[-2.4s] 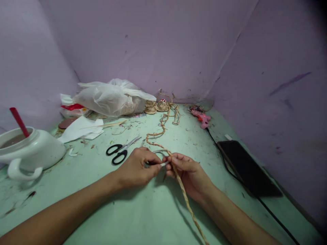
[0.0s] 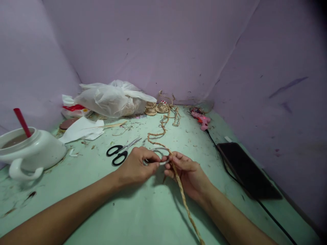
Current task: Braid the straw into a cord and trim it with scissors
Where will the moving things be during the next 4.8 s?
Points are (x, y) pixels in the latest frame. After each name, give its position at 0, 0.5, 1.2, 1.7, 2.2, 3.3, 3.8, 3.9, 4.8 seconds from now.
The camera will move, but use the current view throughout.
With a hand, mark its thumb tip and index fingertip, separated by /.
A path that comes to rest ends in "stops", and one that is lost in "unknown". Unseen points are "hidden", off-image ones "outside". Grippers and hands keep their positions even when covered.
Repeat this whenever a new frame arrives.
braided straw cord: (171, 154) (182, 149) (177, 150) (177, 150) (178, 149) (166, 159) (168, 158) (168, 158) (162, 165)
thin white tape roll: (158, 157) (167, 156) (163, 157) (164, 158) (164, 158) (155, 157) (153, 156) (152, 156) (109, 134)
left hand: (157, 164)/(163, 165) (153, 162)/(160, 163) (154, 166)/(161, 167) (154, 166)/(160, 167) (152, 167)/(163, 168) (159, 167)/(162, 172) (154, 166)/(157, 171) (154, 165)/(157, 171) (143, 151)/(145, 151)
right hand: (174, 157)/(173, 156) (180, 153)/(181, 151) (177, 155)/(177, 155) (176, 155)/(177, 154) (178, 154)/(178, 152) (166, 163)/(165, 164) (168, 163)/(169, 164) (169, 164)/(169, 164) (164, 170)/(164, 171)

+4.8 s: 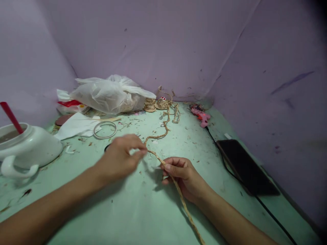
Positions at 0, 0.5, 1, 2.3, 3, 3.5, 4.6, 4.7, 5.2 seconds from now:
short white tape strip: (165, 178) (159, 170) (159, 167) hidden (161, 161) hidden (162, 165) stops
left hand: (142, 148)/(144, 149) (156, 168)/(155, 176) (162, 166)/(158, 172) (160, 171)/(157, 174) (159, 165)/(156, 171) (160, 163)/(156, 168) (163, 160)/(158, 165) (163, 160)/(157, 165) (162, 161)/(158, 167)
right hand: (164, 167)/(164, 168) (163, 163)/(164, 164) (160, 168)/(157, 169) (162, 175)/(155, 177) (162, 168)/(160, 158) (164, 166)/(161, 169) (162, 166)/(161, 167) (163, 166)/(160, 168) (163, 166)/(164, 173)

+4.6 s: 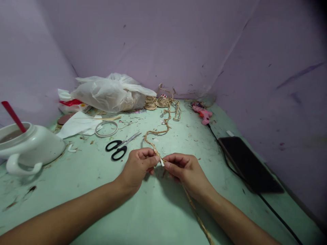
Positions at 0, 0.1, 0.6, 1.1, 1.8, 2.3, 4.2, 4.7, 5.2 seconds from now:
braided straw cord: (159, 158) (160, 158) (160, 159) (160, 159) (161, 162) (159, 160) hidden (159, 155) (186, 136)
thin white tape roll: (106, 129) (106, 129) (106, 129) (106, 129) (106, 129) (106, 129) (106, 129) (106, 129) (132, 129)
short white tape strip: (162, 162) (162, 162) (162, 161) (162, 161) (161, 161) hidden hidden (204, 191) (223, 190)
left hand: (163, 158)/(157, 163) (163, 157)/(157, 162) (162, 159)/(158, 165) (161, 157)/(156, 163) (154, 159)/(163, 160) (147, 154)/(153, 157) (220, 188)/(225, 168) (89, 130)/(92, 131) (123, 140)/(123, 139)
right hand: (162, 164)/(161, 165) (163, 164)/(160, 166) (163, 163)/(164, 171) stops

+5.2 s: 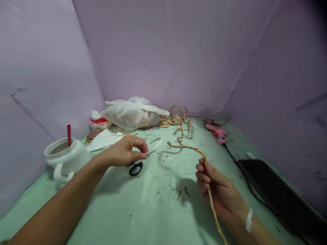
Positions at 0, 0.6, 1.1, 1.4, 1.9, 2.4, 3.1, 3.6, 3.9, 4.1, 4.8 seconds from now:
braided straw cord: (203, 157) (212, 158) (206, 160) (194, 167) (197, 165) (209, 157) (204, 160) (195, 165) (191, 166) (190, 166) (196, 164)
thin white tape roll: (151, 146) (167, 160) (169, 168) (179, 178) (182, 176) (178, 166) (176, 165) (174, 168) (172, 170) (172, 170) (170, 164)
short white tape strip: (249, 220) (256, 228) (254, 228) (245, 224) (246, 227) (256, 220) (256, 226) (246, 234) (241, 235) (239, 234) (243, 228)
left hand: (145, 156)/(144, 155) (163, 173)/(162, 171) (171, 171)/(167, 175) (177, 179)/(172, 184) (176, 182)/(173, 183) (173, 177)/(173, 179) (174, 176)/(174, 179) (174, 171)/(176, 177) (167, 173)/(174, 178) (166, 175)/(176, 178) (176, 176)/(178, 177)
right hand: (204, 164)/(200, 162) (210, 161)/(208, 163) (204, 164)/(201, 166) (194, 169)/(191, 173) (196, 169)/(191, 169) (210, 160)/(208, 163) (207, 164)/(202, 166) (199, 170)/(191, 167) (193, 171)/(186, 170) (193, 172)/(186, 169) (198, 168)/(192, 167)

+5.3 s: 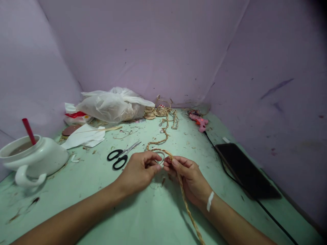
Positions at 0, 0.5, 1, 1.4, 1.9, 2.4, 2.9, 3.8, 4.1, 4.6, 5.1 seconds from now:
braided straw cord: (171, 156) (177, 155) (171, 158) (173, 153) (163, 160) (160, 161) (163, 158) (161, 163) (163, 164) (161, 165) (168, 159)
thin white tape roll: (155, 159) (153, 159) (153, 163) (144, 162) (152, 164) (151, 167) (153, 166) (152, 170) (154, 171) (153, 172) (156, 167)
short white tape strip: (210, 201) (217, 197) (214, 200) (210, 196) (208, 210) (203, 217) (202, 211) (204, 221) (211, 218) (206, 224) (207, 215)
left hand: (161, 167)/(163, 163) (152, 165)/(158, 162) (160, 169)/(164, 168) (152, 165)/(152, 171) (162, 168)/(164, 174) (161, 165)/(161, 174) (162, 165)/(159, 175) (159, 168)/(162, 175) (162, 169)/(164, 177) (161, 170)/(163, 176) (166, 175)/(168, 178)
right hand: (171, 160)/(168, 159) (176, 158)/(175, 159) (172, 162)/(171, 163) (171, 157)/(170, 158) (164, 166)/(163, 169) (163, 166)/(161, 175) (166, 161)/(165, 171) (164, 169)/(160, 170) (166, 167)/(163, 170) (166, 172)/(160, 169) (172, 164)/(169, 165)

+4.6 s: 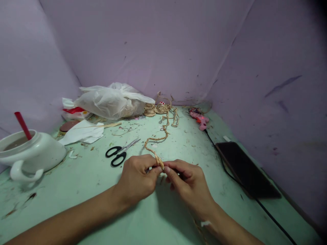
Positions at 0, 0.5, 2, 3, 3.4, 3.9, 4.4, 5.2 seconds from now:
braided straw cord: (160, 163) (167, 157) (171, 155) (163, 158) (162, 156) (162, 157) (161, 158) (164, 158)
thin white tape roll: (152, 169) (155, 164) (175, 138) (151, 185) (150, 193) (134, 197) (140, 202) (134, 204)
short white tape strip: (205, 223) (207, 214) (207, 210) (198, 206) (196, 207) (195, 208) (202, 207) (201, 208)
left hand: (160, 168)/(162, 173) (165, 173)/(167, 176) (169, 138)/(176, 142) (148, 200)/(154, 193) (165, 172)/(163, 177) (157, 154)/(157, 166) (164, 163)/(163, 170) (164, 160)/(161, 175)
right hand: (165, 170)/(159, 167) (171, 162)/(168, 163) (177, 161)/(172, 160) (170, 162)/(165, 159) (171, 163)/(166, 159) (172, 163)/(166, 160) (167, 162)/(164, 165) (168, 163)/(166, 170)

